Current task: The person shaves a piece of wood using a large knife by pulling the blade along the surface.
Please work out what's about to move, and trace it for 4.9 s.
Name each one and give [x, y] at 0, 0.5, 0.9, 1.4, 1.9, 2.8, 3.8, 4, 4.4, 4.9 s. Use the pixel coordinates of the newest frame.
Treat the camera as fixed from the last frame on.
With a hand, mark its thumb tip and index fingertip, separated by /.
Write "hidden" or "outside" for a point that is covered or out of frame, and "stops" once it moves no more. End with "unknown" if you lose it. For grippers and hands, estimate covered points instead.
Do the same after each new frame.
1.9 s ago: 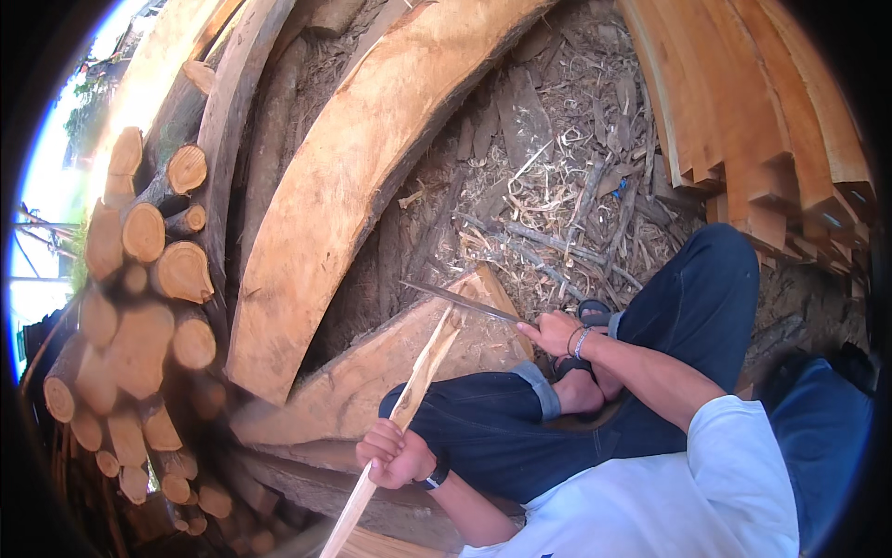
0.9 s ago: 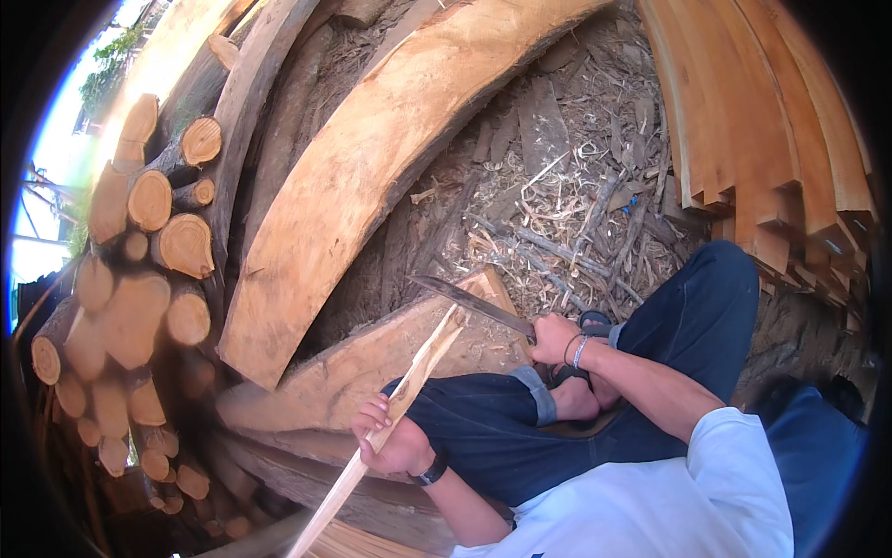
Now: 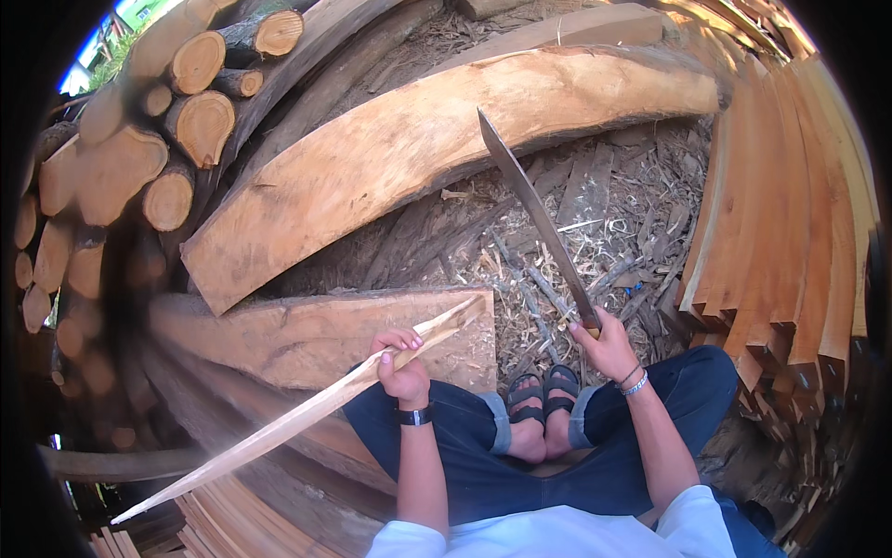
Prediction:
large knife with wooden handle: [551, 237] [547, 248] [498, 315] [489, 333] [468, 345] [465, 343] [463, 339] [482, 332] [476, 337] [475, 334]
long pointed carved wooden stick: [312, 410] [311, 415] [318, 420] [329, 418] [312, 414] [312, 411] [323, 413] [329, 415] [332, 414] [323, 410]
left hand: [380, 352]/[398, 351] [377, 360]/[393, 361] [375, 366]/[388, 367] [386, 370]/[397, 371] [362, 367]/[379, 369] [348, 364]/[369, 368] [374, 362]/[389, 366] [382, 362]/[397, 366] [384, 364]/[396, 368] [373, 361]/[389, 365]
right hand: [573, 326]/[585, 325] [593, 314]/[609, 310] [528, 366]/[546, 384] [515, 363]/[529, 384] [500, 369]/[512, 391] [489, 370]/[506, 393] [490, 369]/[505, 393] [500, 356]/[514, 389] stops

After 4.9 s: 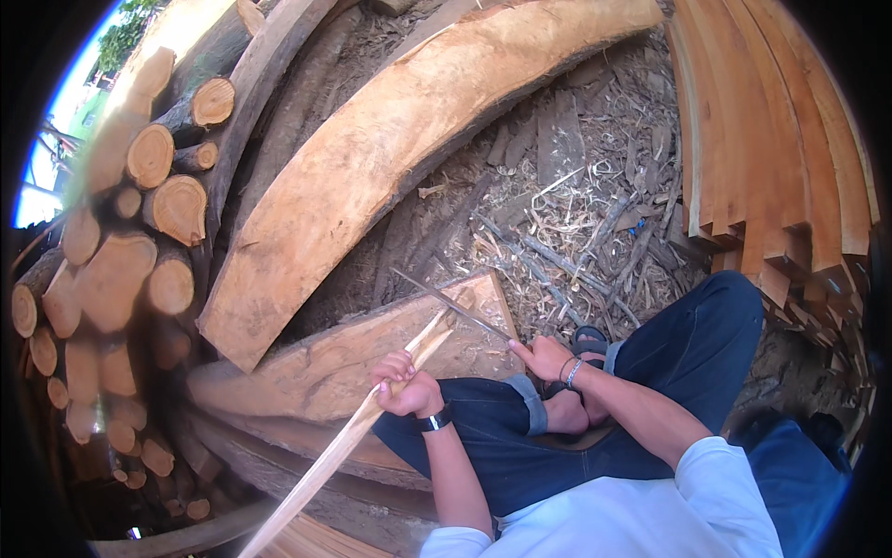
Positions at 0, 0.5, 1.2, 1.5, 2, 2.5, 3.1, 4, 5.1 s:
large knife with wooden handle: [482, 324] [473, 331] [470, 334] [484, 325] [475, 327] [477, 327] [481, 326] [475, 332] [467, 337]
right hand: [509, 345]/[537, 367] [508, 350]/[537, 369] [504, 351]/[531, 368] [512, 344]/[538, 366] [507, 348]/[531, 368] [509, 344]/[535, 364] [510, 342]/[536, 364] [507, 350]/[532, 368] [497, 360]/[523, 376]

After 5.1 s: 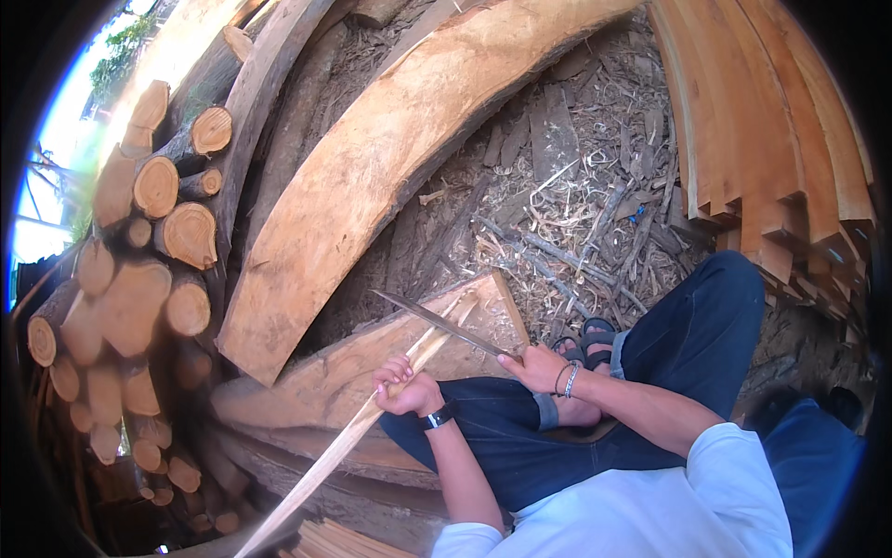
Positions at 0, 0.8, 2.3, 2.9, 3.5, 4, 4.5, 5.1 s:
large knife with wooden handle: [471, 338] [485, 324] [504, 316] [488, 326] [504, 313] [494, 324] [476, 330] [495, 320]
right hand: [501, 358]/[529, 372] [511, 343]/[540, 361] [522, 336]/[547, 355] [516, 344]/[543, 363] [519, 335]/[545, 360] [518, 342]/[544, 362] [511, 346]/[539, 364] [516, 338]/[542, 361]

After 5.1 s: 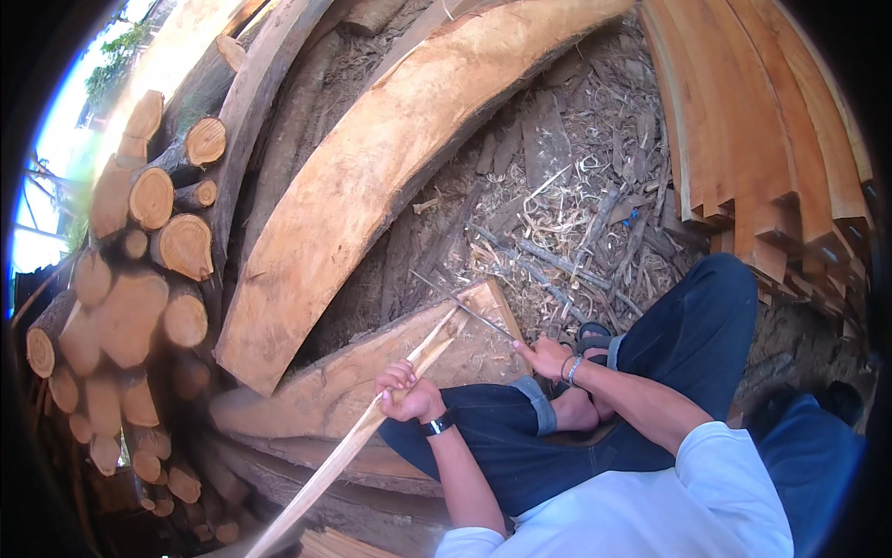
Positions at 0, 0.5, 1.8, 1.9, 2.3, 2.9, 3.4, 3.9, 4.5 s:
large knife with wooden handle: [493, 325] [503, 320] [481, 329] [489, 322] [500, 320] [497, 319] [483, 328] [502, 319] [495, 252]
left hand: [385, 390]/[399, 387] [386, 386]/[400, 385] [406, 388]/[413, 384] [406, 387]/[414, 384] [405, 387]/[411, 384] [403, 385]/[412, 383] [403, 386]/[412, 385] [402, 384]/[410, 381] [407, 367]/[398, 364]
right hand: [515, 343]/[541, 365] [522, 340]/[546, 359] [512, 345]/[540, 366] [513, 343]/[540, 365] [516, 339]/[543, 362] [516, 337]/[541, 361] [515, 345]/[541, 365] [521, 337]/[546, 361] [552, 311]/[571, 305]

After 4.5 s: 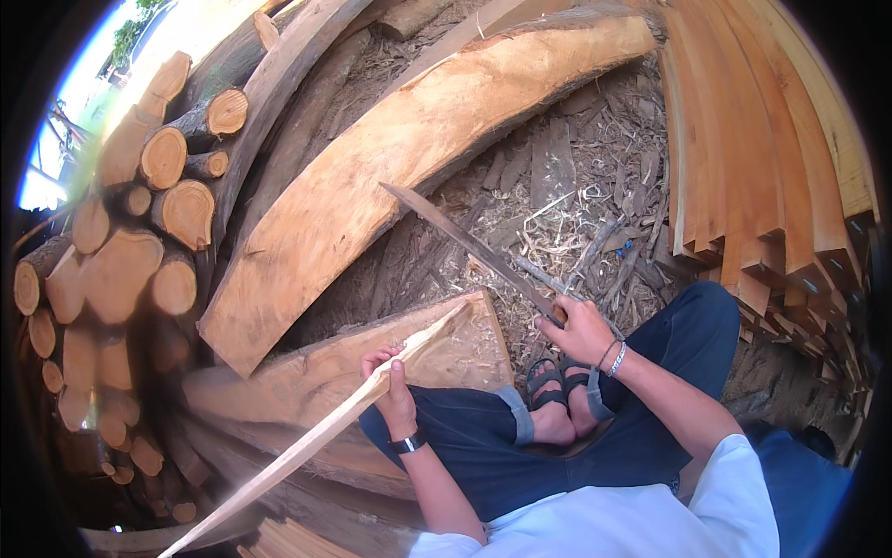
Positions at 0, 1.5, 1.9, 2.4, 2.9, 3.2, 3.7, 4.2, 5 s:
large knife with wooden handle: [493, 261] [573, 188] [583, 200] [604, 189] [605, 197] [602, 198] [604, 199] [597, 203] [551, 228]
long pointed carved wooden stick: [325, 428] [278, 348] [368, 334] [403, 332] [400, 338] [403, 346] [409, 371] [401, 385] [317, 404]
left hand: [396, 360]/[387, 356] [203, 360]/[229, 357] [251, 359]/[276, 366] [284, 349]/[310, 355] [290, 352]/[314, 354] [291, 383]/[310, 372] [298, 423]/[309, 410] [301, 436]/[309, 431] [312, 412]/[322, 407]
right hand: [541, 321]/[559, 318] [588, 282]/[598, 288] [595, 268]/[594, 292] [612, 262]/[603, 285] [604, 269]/[604, 287] [605, 273]/[605, 287] [609, 283]/[608, 291] [607, 300]/[597, 285] [575, 304]/[589, 309]

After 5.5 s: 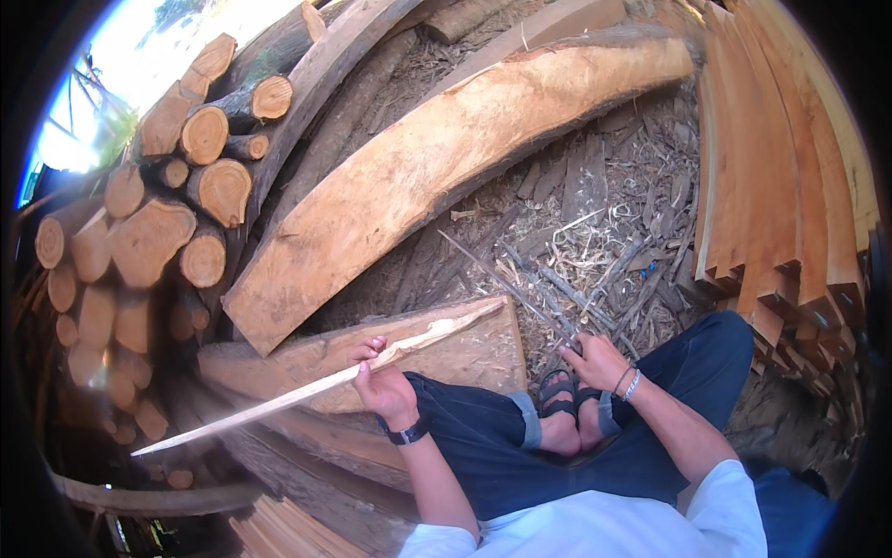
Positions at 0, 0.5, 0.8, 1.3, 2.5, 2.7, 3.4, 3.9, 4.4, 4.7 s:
large knife with wooden handle: [527, 304] [519, 313] [520, 328] [500, 341] [495, 349] [477, 353] [480, 349] stops
long pointed carved wooden stick: [328, 382] [294, 368] [298, 362] [315, 374] [351, 430] [360, 436] [364, 438] [371, 438] [365, 438] [352, 432]
left hand: [357, 364]/[368, 359] [294, 346]/[333, 345] [302, 354]/[347, 342] [300, 391]/[348, 362] [329, 460]/[363, 425] [334, 466]/[367, 429] [336, 472]/[369, 434] [342, 473]/[378, 434] [333, 471]/[371, 435] [321, 466]/[357, 434]
right hand: [562, 349]/[580, 354] [551, 352]/[569, 366] [543, 356]/[561, 384] [527, 368]/[541, 395] [521, 373]/[540, 388] stops

